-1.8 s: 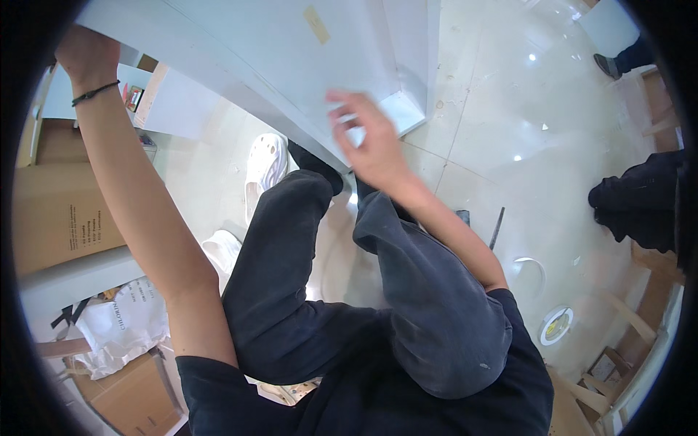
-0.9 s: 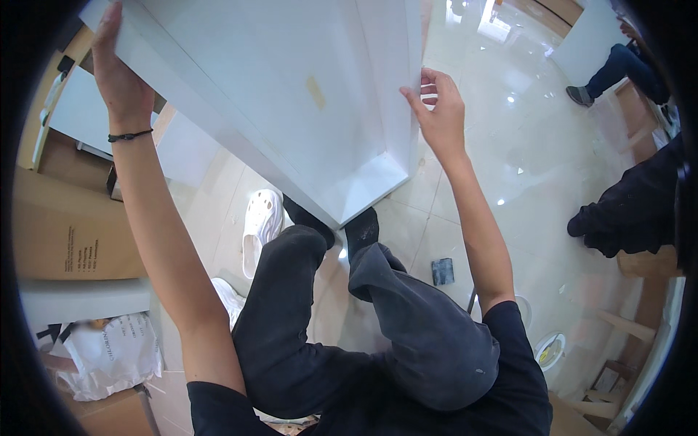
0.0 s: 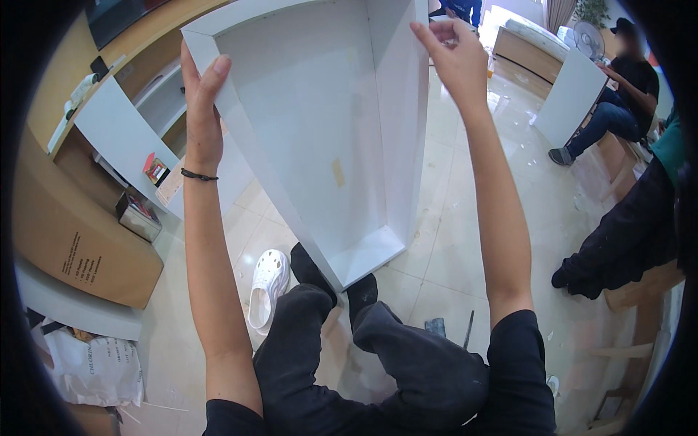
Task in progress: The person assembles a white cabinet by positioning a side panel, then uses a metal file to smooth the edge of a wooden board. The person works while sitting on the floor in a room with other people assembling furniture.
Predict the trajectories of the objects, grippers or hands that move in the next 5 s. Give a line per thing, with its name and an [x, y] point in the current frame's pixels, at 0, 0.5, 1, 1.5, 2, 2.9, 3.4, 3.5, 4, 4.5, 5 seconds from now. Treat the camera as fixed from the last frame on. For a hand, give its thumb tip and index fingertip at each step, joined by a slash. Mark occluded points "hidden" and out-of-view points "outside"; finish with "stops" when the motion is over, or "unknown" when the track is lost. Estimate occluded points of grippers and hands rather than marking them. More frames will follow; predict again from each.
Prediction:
white plywood cabinet box: [322, 142] [321, 145] [323, 141] [322, 140] [324, 143] [326, 143] [326, 142] [326, 138] [332, 129] stops
left hand: [219, 64]/[207, 40] [206, 64]/[219, 50] [216, 62]/[212, 39] [226, 63]/[203, 31] [225, 59]/[205, 34] [221, 58]/[210, 36] [219, 63]/[201, 38] [216, 64]/[205, 38] [204, 66]/[203, 49] [204, 66]/[199, 50] [213, 65]/[194, 42]
right hand: [411, 28]/[431, 32] [412, 3]/[432, 15] [423, 12]/[433, 18] [428, 4]/[433, 5] [418, 4]/[431, 1] [416, 3]/[432, 1] [413, 0]/[424, 5] [412, 1]/[423, 7] [406, 2]/[413, 7] [400, 3]/[414, 12] [400, 5]/[413, 15]

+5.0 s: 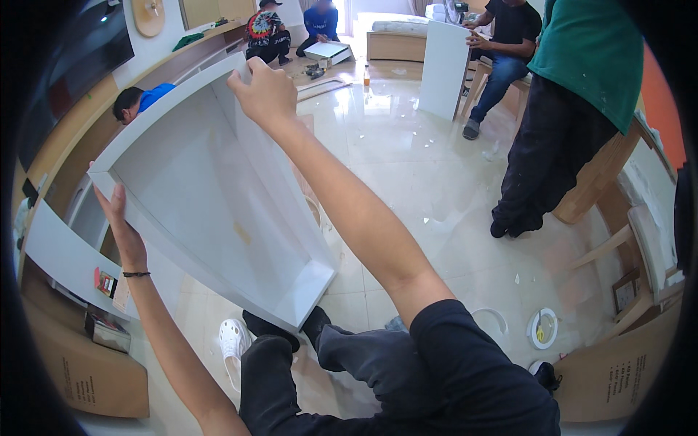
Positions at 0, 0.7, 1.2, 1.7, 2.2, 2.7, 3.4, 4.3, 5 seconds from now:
white plywood cabinet box: [218, 198] [210, 211] [207, 217] [200, 222] [217, 208] [222, 214] [225, 215] [238, 234] [244, 243]
left hand: [116, 185]/[99, 165] [128, 179]/[98, 161] [132, 177]/[100, 158] [136, 176]/[102, 158] [134, 176]/[102, 160] [115, 156]/[114, 145] [116, 180]/[114, 170] [137, 249]/[133, 215] [185, 234]/[143, 214]
right hand: [234, 76]/[250, 76] [227, 78]/[221, 54] [175, 112]/[166, 96] [141, 124]/[136, 106] [244, 105]/[273, 79] [261, 112]/[275, 92] [278, 121]/[294, 103] [305, 197]/[327, 197] [300, 203]/[319, 190]

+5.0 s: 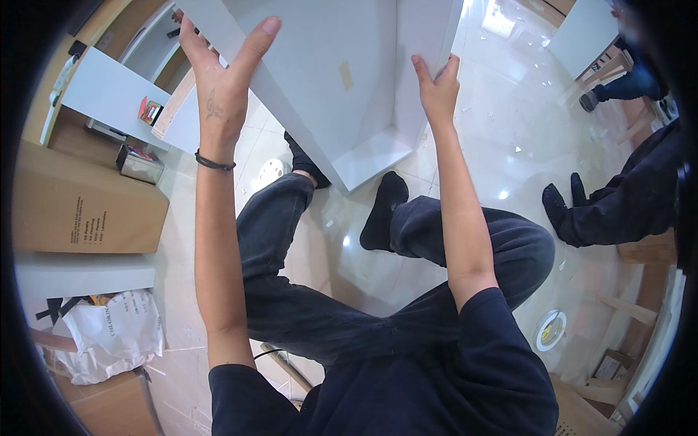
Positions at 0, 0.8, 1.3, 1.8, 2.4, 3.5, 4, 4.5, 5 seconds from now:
white plywood cabinet box: [333, 71] [261, 96] [378, 85] [391, 122] [400, 134] [398, 124] [401, 144] stops
white clog shoe: [273, 173] [273, 173] [273, 173] [273, 173] [273, 173] [273, 173] [273, 173] [270, 204] [278, 260]
white clog shoe: [226, 269] [226, 269] [226, 269] [226, 269] [226, 269] [226, 269] [226, 269] [251, 245] hidden
left hand: [264, 29]/[210, 12] [160, 189]/[174, 162] [302, 147]/[322, 137] [329, 164]/[342, 156] [333, 176]/[347, 170] [217, 78]/[189, 100] [237, 254]/[216, 245] [269, 235]/[261, 239] [261, 318]/[259, 319]
right hand: [411, 57]/[436, 56] [354, 33]/outside [391, 43]/[343, 33] [427, 99]/[389, 91] [411, 113]/[380, 103] [433, 107]/[399, 100] [423, 141]/[393, 132] [423, 153]/[403, 135] [438, 165]/[428, 153]

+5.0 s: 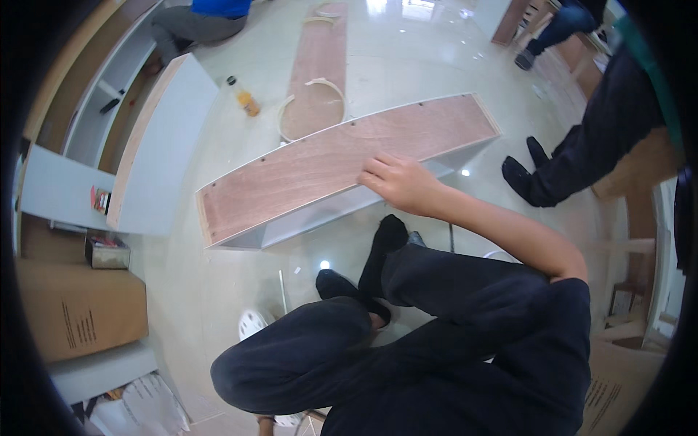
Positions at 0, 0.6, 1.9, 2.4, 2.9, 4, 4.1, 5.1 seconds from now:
long metal file: [452, 239] [452, 239] [452, 239] [452, 239] [452, 239] [452, 239] [452, 239] [412, 197]
left hand: [265, 375]/[264, 376] [270, 386]/[266, 387] [305, 213]/[305, 205] [378, 231]/[383, 221] [397, 262]/[394, 255] [293, 352]/[295, 347] [294, 353]/[296, 348] [323, 208]/[317, 203]
right hand: [378, 188]/[364, 180] [488, 224]/[493, 217] [462, 276]/[468, 269] [464, 283]/[469, 278] [473, 287]/[478, 283] [479, 303]/[481, 300] [479, 304]/[481, 300] [402, 258]/[395, 254]

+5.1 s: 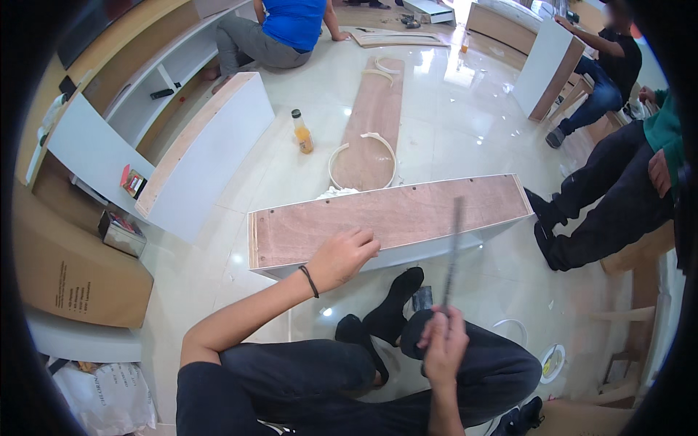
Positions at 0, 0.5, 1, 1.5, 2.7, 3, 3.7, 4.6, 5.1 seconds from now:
long metal file: [453, 262] [407, 264] [400, 269] [387, 269] [403, 244] [394, 268] [391, 249] [422, 214] [409, 218]
left hand: [375, 258]/[370, 252] [360, 256]/[357, 251] [354, 256]/[353, 251] [350, 224]/[335, 211] [364, 257]/[353, 195] stops
right hand: [440, 312]/[432, 309] [412, 311]/[415, 299] [401, 316]/[405, 304] [394, 318]/[398, 308] [404, 296]/[408, 287] [396, 314]/[402, 310] [397, 298]/[403, 303] [417, 264]/[425, 271] [412, 267]/[419, 273]

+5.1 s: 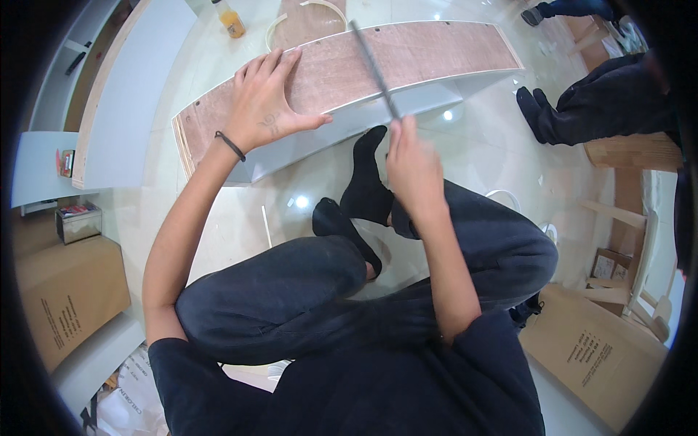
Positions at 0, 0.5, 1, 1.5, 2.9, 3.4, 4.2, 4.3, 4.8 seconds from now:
long metal file: [376, 74] [383, 76] [387, 74] [392, 63] [392, 70] [425, 56] [388, 89] [432, 57] [401, 126]
left hand: [319, 120]/[296, 49] [318, 119]/[296, 49] [323, 119]/[298, 48] [322, 116]/[300, 47] [318, 119]/[297, 49] [323, 118]/[299, 48] [324, 117]/[300, 47] [329, 114]/[302, 45] [352, 102]/[317, 37]
right hand: [391, 127]/[402, 134] [399, 128]/[409, 135] [407, 120]/[415, 129] [400, 120]/[408, 128] [404, 120]/[413, 127] [428, 107]/[434, 114] [410, 142]/[418, 146] [443, 103]/[447, 108] [414, 188]/[419, 175]

